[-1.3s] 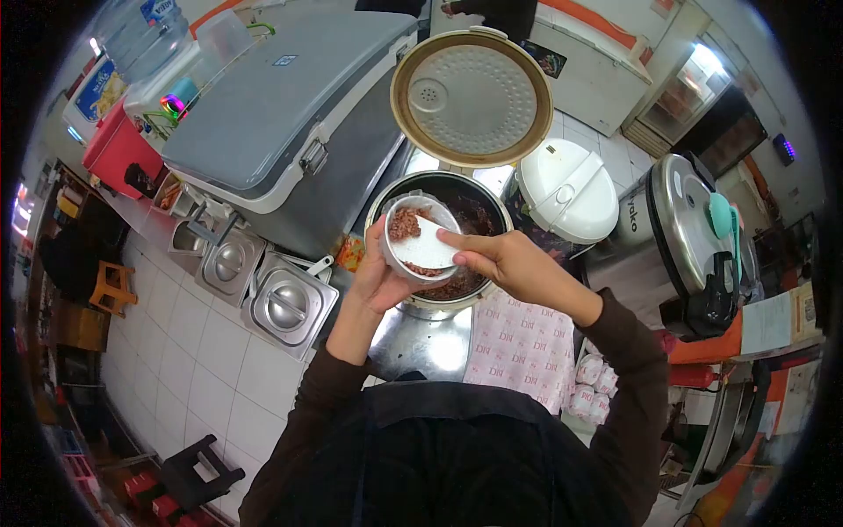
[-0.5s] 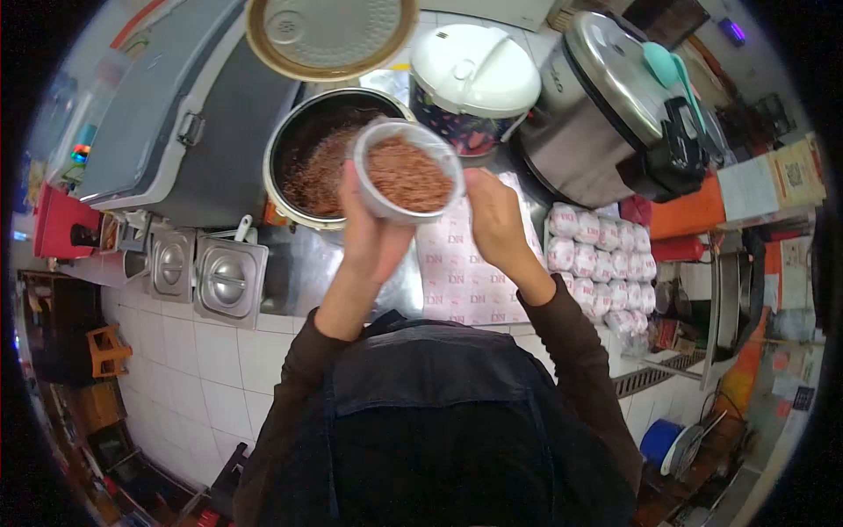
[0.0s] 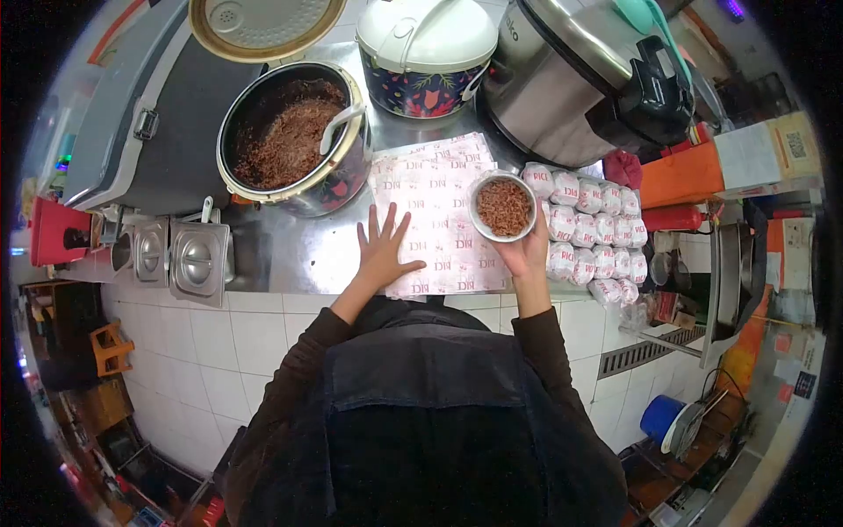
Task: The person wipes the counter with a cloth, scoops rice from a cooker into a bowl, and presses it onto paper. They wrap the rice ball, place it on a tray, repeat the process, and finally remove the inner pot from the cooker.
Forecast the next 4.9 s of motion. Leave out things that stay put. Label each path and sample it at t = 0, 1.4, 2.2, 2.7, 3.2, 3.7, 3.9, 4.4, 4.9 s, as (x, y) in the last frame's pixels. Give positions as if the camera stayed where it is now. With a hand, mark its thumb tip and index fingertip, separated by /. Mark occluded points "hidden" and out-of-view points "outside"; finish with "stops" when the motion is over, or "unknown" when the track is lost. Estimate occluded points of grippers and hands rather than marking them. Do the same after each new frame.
small translucent plastic bowl: (503, 207) (336, 247) stops
round portion of red rice: (503, 207) (443, 223) (443, 223) (443, 223) (443, 223) (443, 223) hidden hidden hidden
left hand: (422, 266)/(408, 214) (420, 294)/(418, 287) (415, 277)/(414, 272) (461, 271)/(461, 238) (462, 271)/(460, 235) (461, 271)/(460, 236) (455, 264)/(460, 233) (449, 243)/(450, 233) (419, 249)/(420, 237)
right hand: (536, 199)/(508, 184) (343, 238)/(347, 221) (472, 272)/(469, 269) (453, 185)/(455, 176) (440, 186)/(443, 170) (440, 176)/(435, 170) (443, 178)/(436, 169) (452, 250)/(450, 242) (474, 240)/(473, 229)

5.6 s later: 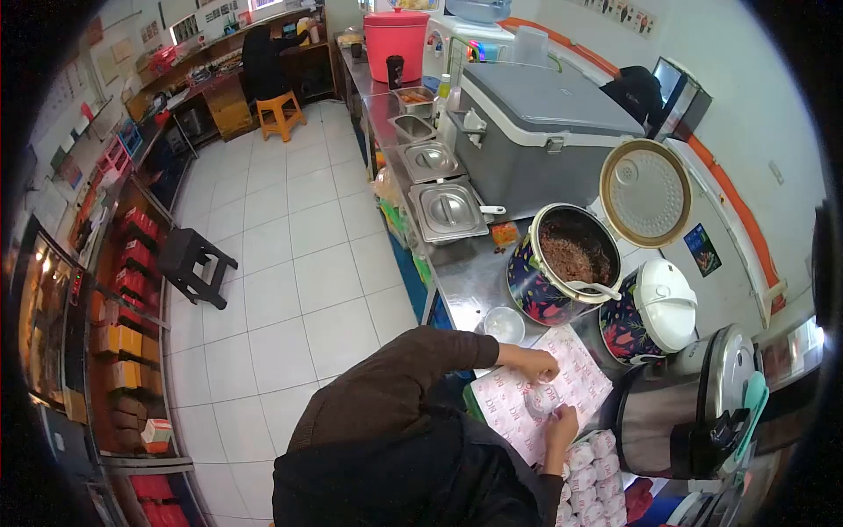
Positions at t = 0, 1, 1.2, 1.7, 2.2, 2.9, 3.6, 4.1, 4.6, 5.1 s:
pink-printed wrapping paper: (543, 399) (549, 403) (556, 399) (553, 399) (559, 401) (529, 525) (546, 526) (541, 524) (541, 524) outside
left hand: (539, 386)/(547, 380) (549, 391)/(545, 389) (553, 397)/(549, 394) (550, 394)/(551, 386) (555, 391)/(559, 388) (545, 462)/(563, 459) (532, 519)/(552, 516) (528, 511)/(549, 517) (552, 432)/(570, 430) (556, 414)/(571, 414)
right hand: (554, 416)/(558, 414) (562, 402)/(561, 413) (566, 403)/(563, 401) (558, 399)/(559, 399) (545, 408)/(571, 405) (541, 525)/outside (544, 526)/outside (541, 526)/outside (548, 523)/(536, 526) outside

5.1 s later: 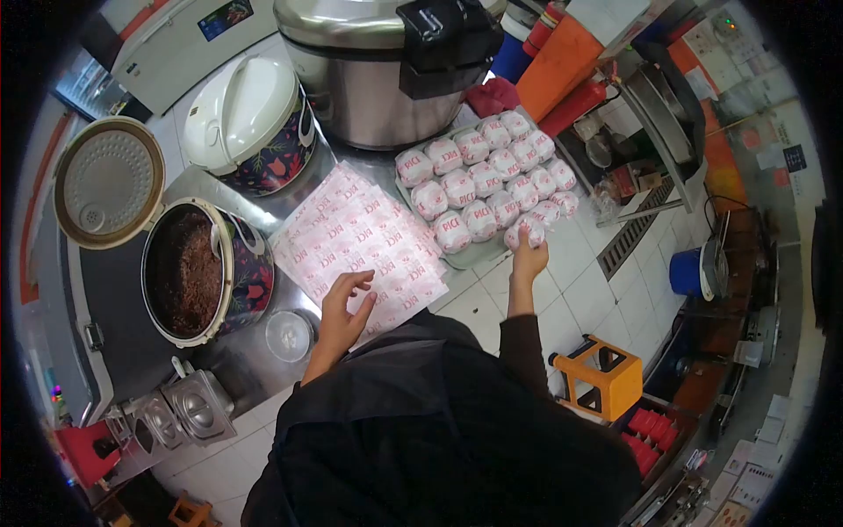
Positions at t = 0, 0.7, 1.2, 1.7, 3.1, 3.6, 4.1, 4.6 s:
small translucent plastic bowl: (290, 335) (290, 335) (290, 335) (265, 366) (235, 371) (229, 375) stops
white rice paddle: (216, 241) (216, 241) (216, 241) (206, 261) (191, 291) (172, 318) (173, 299) (192, 304)
pink-printed wrapping paper: (526, 233) (517, 127) (442, 125) hidden hidden hidden hidden hidden
left hand: (373, 296)/(371, 274) (351, 319)/(338, 301) (278, 355)/(260, 366) (251, 369)/(252, 357) (209, 372)/(224, 350) (201, 379)/(217, 358) stops
right hand: (520, 226)/(530, 232) (516, 121)/(525, 115) (421, 123)/(420, 107) (199, 245)/(204, 240) (181, 274)/(190, 266) (165, 293)/(174, 293) (167, 292)/(177, 292) (175, 306)/(179, 299)

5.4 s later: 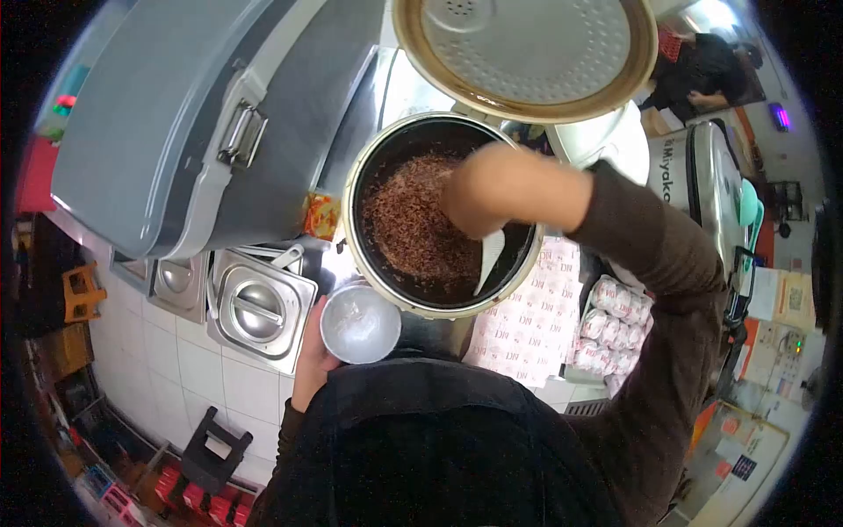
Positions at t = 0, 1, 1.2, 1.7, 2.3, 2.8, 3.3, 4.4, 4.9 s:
small translucent plastic bowl: (360, 324) (349, 322) (353, 325) (424, 218) (309, 297) (324, 295) (346, 246) (407, 233) (301, 258)
white rice paddle: (491, 250) (425, 222) (436, 222) (476, 193) (469, 214) (419, 227) (462, 174) (446, 238) (499, 194)
round portion of red rice: hidden hidden hidden (434, 190) (310, 304) (326, 302) (368, 255) (397, 236) (301, 258)
left hand: (323, 295)/(356, 288) (309, 296)/(351, 280) (301, 303)/(341, 284) (391, 207)/(400, 172) (243, 299)/(291, 260) (271, 292)/(316, 265) (334, 253)/(313, 194) (339, 201)/(413, 191) (239, 261)/(291, 215)
right hand: (471, 230)/(477, 215) (423, 234)/(428, 218) (434, 229)/(437, 226) (501, 222)/(510, 203) (489, 205)/(490, 197) (426, 228)/(423, 224) (481, 176)/(473, 173) (491, 256)/(472, 225) (522, 201)/(517, 161)

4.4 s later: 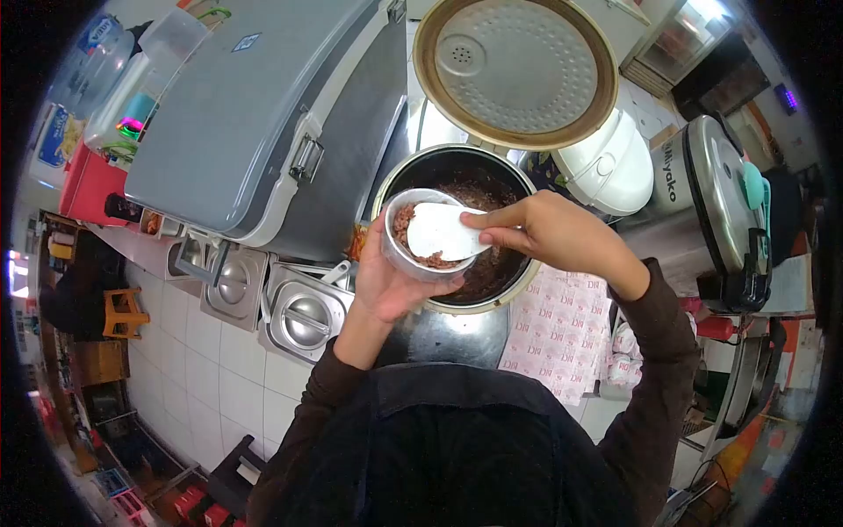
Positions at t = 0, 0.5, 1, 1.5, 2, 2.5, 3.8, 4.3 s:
small translucent plastic bowl: (429, 235) (347, 260) (350, 304) (346, 283) (405, 227) (404, 250) (354, 316) (352, 317)
white rice paddle: (456, 231) (505, 204) (442, 242) (465, 218) (448, 205) (416, 260) (443, 238) (433, 262)
round portion of red rice: (421, 237) (347, 260) (351, 305) (346, 285) (405, 229) hidden (354, 318) (352, 318)
left hand: (377, 211)/(433, 202) (297, 257)/(340, 228) (305, 295)/(346, 277) (290, 284)/(330, 257) (348, 217)/(400, 193) (348, 233)/(398, 214) (311, 307)/(345, 293) (306, 309)/(341, 293)
right hand: (489, 240)/(476, 222) (522, 206)/(516, 176) (447, 246)/(428, 223) (475, 224)/(453, 188) (510, 262)/(495, 198) (455, 270)/(432, 243) (457, 221)/(442, 219) (445, 241)/(430, 238)

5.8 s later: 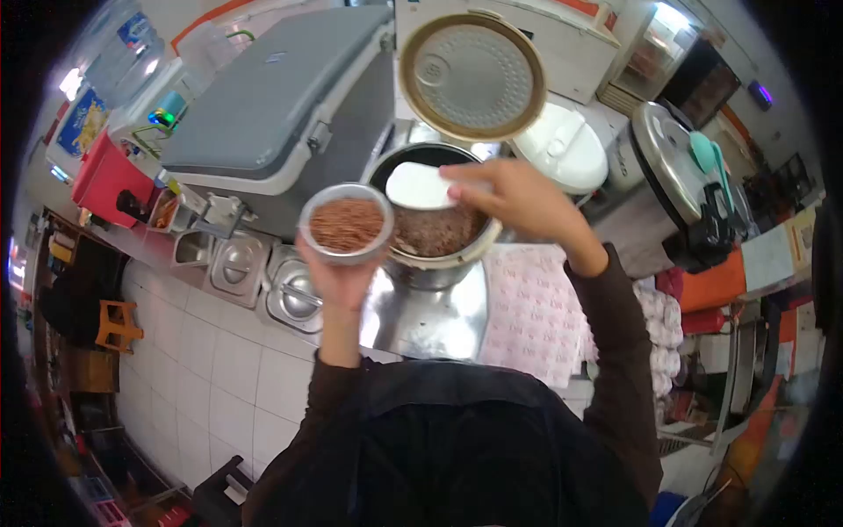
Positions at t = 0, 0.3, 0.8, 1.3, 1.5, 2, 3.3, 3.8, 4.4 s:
small translucent plastic bowl: (346, 223) (412, 255) (600, 322) (549, 322) (563, 311) (470, 321) (448, 325) stops
white rice paddle: (429, 187) (435, 206) (426, 212) stops
round portion of red rice: (346, 224) (388, 246) (587, 316) (552, 317) (538, 317) stops
left hand: (300, 230)/(337, 201) (350, 259)/(395, 215) (517, 353)/(520, 307) (520, 356)/(516, 314) (506, 378)/(514, 359) (510, 378)/(510, 371) (524, 364)/(522, 355) (519, 356)/(518, 350) (532, 340)/(549, 314)
right hand: (455, 197)/(450, 177) (483, 198)/(472, 186) (617, 314)/(599, 301) (533, 330)/(544, 306) (554, 311)/(563, 288) (473, 306)/(466, 300) (542, 365)/(547, 362) (553, 365)/(551, 358) (548, 276)/(547, 272)

